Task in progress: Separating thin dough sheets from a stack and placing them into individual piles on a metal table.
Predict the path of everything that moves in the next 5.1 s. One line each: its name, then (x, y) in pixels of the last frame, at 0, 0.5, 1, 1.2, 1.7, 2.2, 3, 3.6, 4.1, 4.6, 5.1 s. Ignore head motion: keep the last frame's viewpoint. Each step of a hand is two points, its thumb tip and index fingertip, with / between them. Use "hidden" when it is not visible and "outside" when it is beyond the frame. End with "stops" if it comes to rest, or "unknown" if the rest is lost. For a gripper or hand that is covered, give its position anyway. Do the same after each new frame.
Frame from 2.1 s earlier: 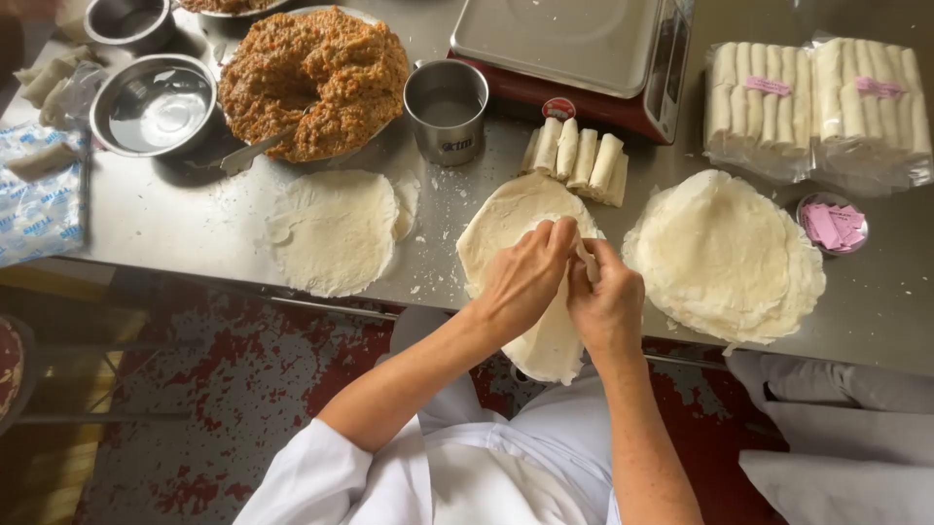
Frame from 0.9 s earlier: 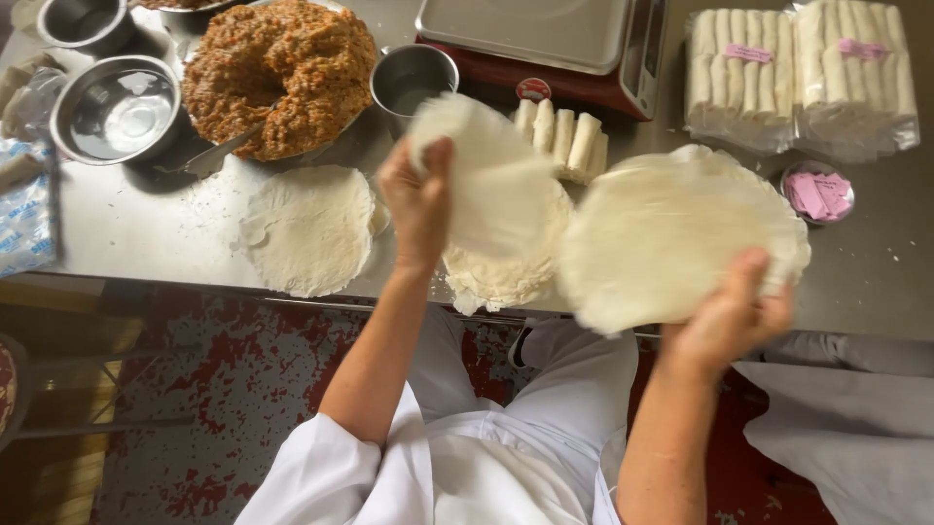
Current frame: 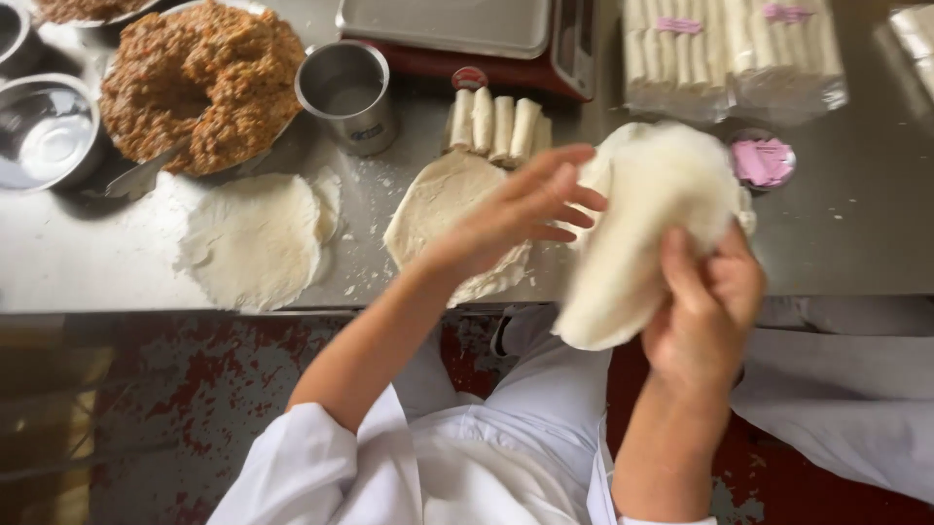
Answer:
thin bunch of round dough sheets: (645, 233) (476, 243) (459, 215) (460, 217) (479, 228) (477, 236) (483, 280) (445, 204) (411, 189) (432, 173) (334, 151)
thin round dough sheet: hidden hidden hidden hidden hidden hidden hidden (533, 239) (536, 212) (481, 213) (546, 175)
left hand: (578, 190)/(593, 158) (484, 191)/(471, 145) (492, 240)/(486, 237) (503, 264)/(500, 262) (473, 242)/(474, 244) (465, 214)/(463, 217) (498, 208)/(497, 199) (403, 159)/(412, 171) (405, 134)/(411, 135) (415, 155)/(423, 153) (308, 128)/(328, 145)
right hand: (673, 230)/(690, 195) (516, 211)/(517, 189) (527, 238)/(520, 238) (520, 250)/(520, 252) (523, 267)/(520, 268) (525, 249)/(519, 234) (503, 216)/(500, 218) (575, 200)/(607, 213) (559, 168)/(573, 179) (472, 186)/(488, 207) (586, 136)/(601, 147)

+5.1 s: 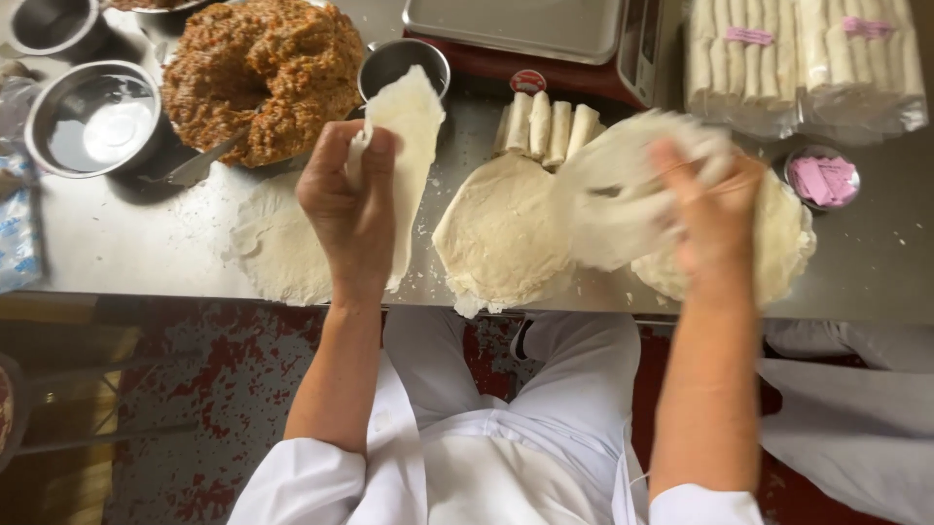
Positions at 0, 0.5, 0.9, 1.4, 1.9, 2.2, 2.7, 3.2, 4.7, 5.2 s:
thin bunch of round dough sheets: (406, 153) (513, 99) (517, 249) (557, 184) (512, 222) (512, 221) (513, 223) (506, 231) (505, 223) (504, 219)
thin round dough sheet: (635, 190) (721, 227) stops
left hand: (384, 129)/(399, 147) (501, 138)/(506, 134) (512, 256)/(513, 183) (470, 216)/(491, 211) (539, 275)/(537, 276) (551, 312)/(538, 286) (523, 295)/(526, 302) (453, 263)/(476, 260) (536, 254)/(539, 256) (531, 261)/(536, 246)
right hand: (649, 147)/(664, 159) (766, 180)/(721, 183) (549, 245)/(548, 229) (619, 196)/(612, 173) (570, 272)/(569, 260) (556, 288)/(561, 274) (572, 268)/(573, 257) (578, 246)/(573, 235) (564, 258)/(557, 266) (547, 255)/(546, 264)

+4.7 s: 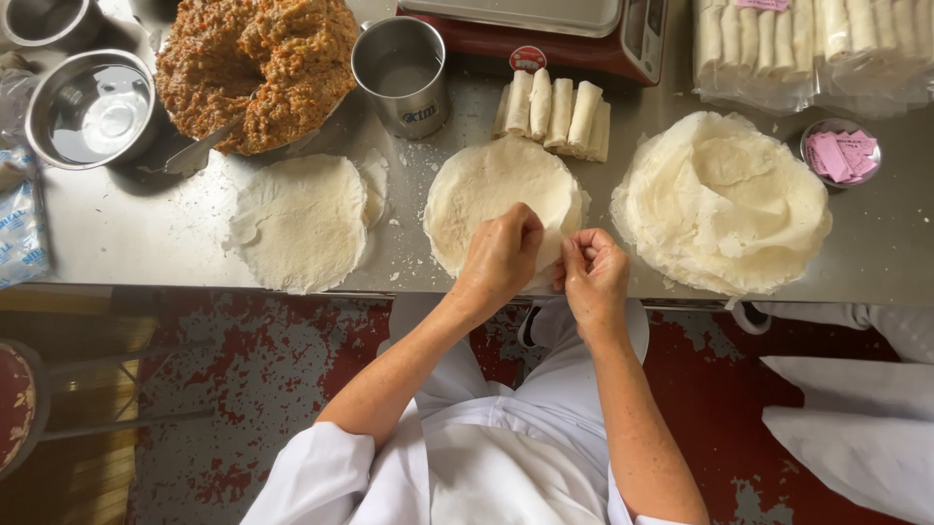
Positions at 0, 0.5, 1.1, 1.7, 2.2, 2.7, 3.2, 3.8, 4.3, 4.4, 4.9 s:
stack of thin round dough sheets: (493, 183) (493, 183) (493, 183) (493, 183) (493, 183) (493, 183) (493, 183) (493, 183) (493, 183) (493, 183) (497, 214)
thin bunch of round dough sheets: (504, 204) (502, 201) (518, 217) (530, 255) (518, 242) (525, 242) (483, 218) (570, 249) (726, 206) stops
thin round dough sheet: hidden hidden hidden hidden (557, 240) (559, 248) (600, 237) (594, 212) hidden hidden hidden
left hand: (535, 235)/(538, 237) (529, 243)/(535, 227) (500, 221)/(508, 209) (539, 211)/(532, 208) (506, 186)/(502, 194) (521, 194)/(506, 188) (445, 168)/(444, 185) (575, 183)/(595, 172) (470, 193)/(442, 161) (471, 201)/(444, 168) (462, 189)/(447, 163)
right hand: (564, 239)/(557, 247) (546, 236)/(545, 246) (565, 232)/(555, 227) (552, 208)/(554, 214) (577, 226)/(573, 229) (570, 208)/(579, 212) (664, 199)/(658, 210) (569, 205)/(567, 203) (859, 166)/(888, 141) (840, 174)/(857, 151) (563, 196)/(582, 182)

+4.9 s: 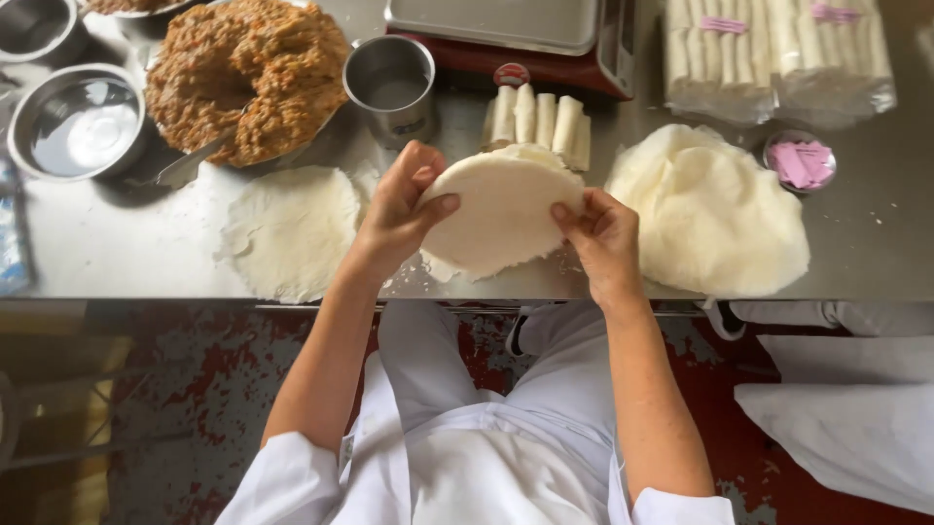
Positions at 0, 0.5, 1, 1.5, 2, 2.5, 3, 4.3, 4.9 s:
stack of thin round dough sheets: (501, 213) (483, 167) (478, 228) (475, 209) (463, 213) stops
thin bunch of round dough sheets: hidden hidden hidden hidden (485, 187) (473, 138) (486, 202) (400, 177) (414, 118)
thin round dough sheet: hidden hidden hidden hidden hidden hidden hidden (580, 217) (704, 197)
left hand: (459, 196)/(445, 171) (470, 195)/(471, 176) (482, 299)/(478, 307) (520, 259)/(502, 241) (478, 244)/(488, 230) (452, 191)/(468, 179) (519, 243)/(499, 236) (338, 167)/(360, 179) (407, 128)/(423, 139)
right hand: (553, 204)/(571, 190) (575, 172)/(566, 174) (558, 231)/(557, 231) (535, 229)/(551, 224) (551, 212)/(538, 218) (512, 240)/(496, 227) (540, 230)/(533, 250) (632, 191)/(635, 204) (785, 191)/(810, 176)

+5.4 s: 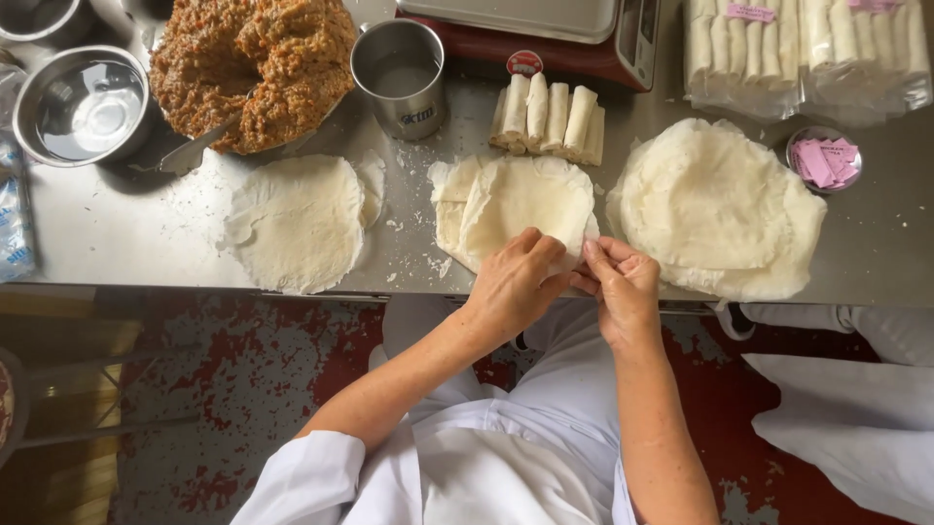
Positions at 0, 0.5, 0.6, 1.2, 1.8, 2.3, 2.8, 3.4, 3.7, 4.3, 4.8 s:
stack of thin round dough sheets: (458, 211) (458, 211) (458, 211) (458, 211) (458, 211) (458, 211) (458, 211) (458, 211) (458, 211) (518, 230) (502, 225)
thin bunch of round dough sheets: (528, 209) (555, 213) (575, 219) (423, 132) (566, 231) (544, 221) (556, 261) (719, 196) (729, 205) (692, 204) hidden
thin round dough sheet: hidden hidden hidden (619, 198) (722, 204) (722, 204) (722, 204) hidden hidden hidden hidden
thin round dough sheet: hidden hidden hidden hidden hidden hidden hidden (724, 318) (734, 326) (709, 215) (709, 215)
left hand: (568, 276)/(559, 257) (523, 214)/(529, 215) (541, 224)/(549, 227) (394, 103)/(406, 107) (519, 254)/(529, 254) (578, 274)/(571, 260) (588, 208)/(595, 169) (722, 240)/(710, 226) (660, 199)/(641, 210) (520, 224)/(526, 195) (495, 164)/(492, 155)
right hand: (587, 242)/(587, 245) (595, 228)/(592, 242) (591, 205)/(592, 222) (644, 159)/(658, 178) (638, 213)/(603, 201) (584, 259)/(589, 236) (601, 240)/(582, 236) (766, 296)/(734, 266) (777, 293)/(756, 279) (760, 182)/(777, 151) (529, 211)/(574, 164)

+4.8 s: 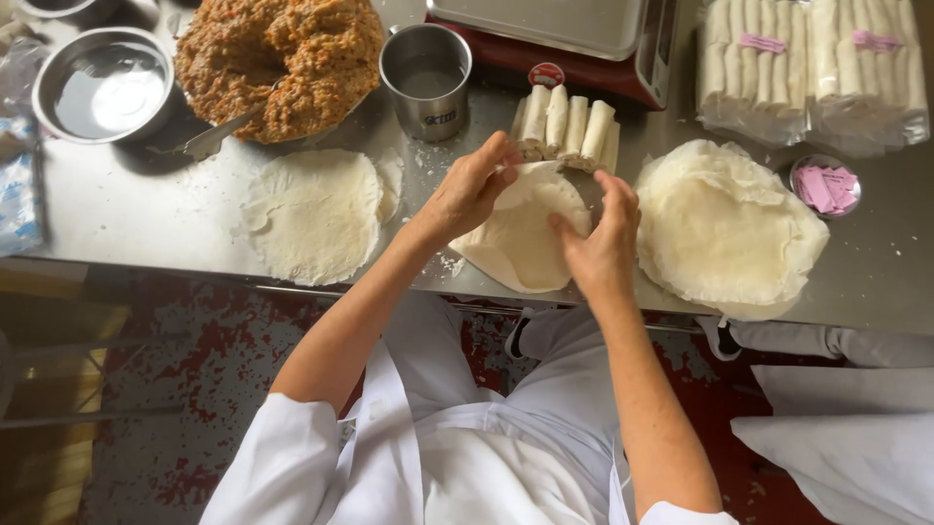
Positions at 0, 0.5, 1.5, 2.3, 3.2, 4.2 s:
stack of thin round dough sheets: (522, 230) (512, 256) (512, 256) (512, 256) (528, 229) (520, 230)
thin round dough sheet: (533, 190) (527, 196) (514, 211) (447, 194) (317, 213) (317, 213)
left hand: (516, 171)/(513, 163) (520, 173)/(520, 149) (493, 168)/(487, 168) (400, 148)/(404, 160) (511, 199)/(501, 178) (506, 290)/(522, 287)
right hand: (545, 219)/(592, 176) (564, 173)/(563, 174) (581, 170)/(581, 171) (519, 194)/(526, 194) (506, 294)/(481, 280) (580, 243)/(573, 237)

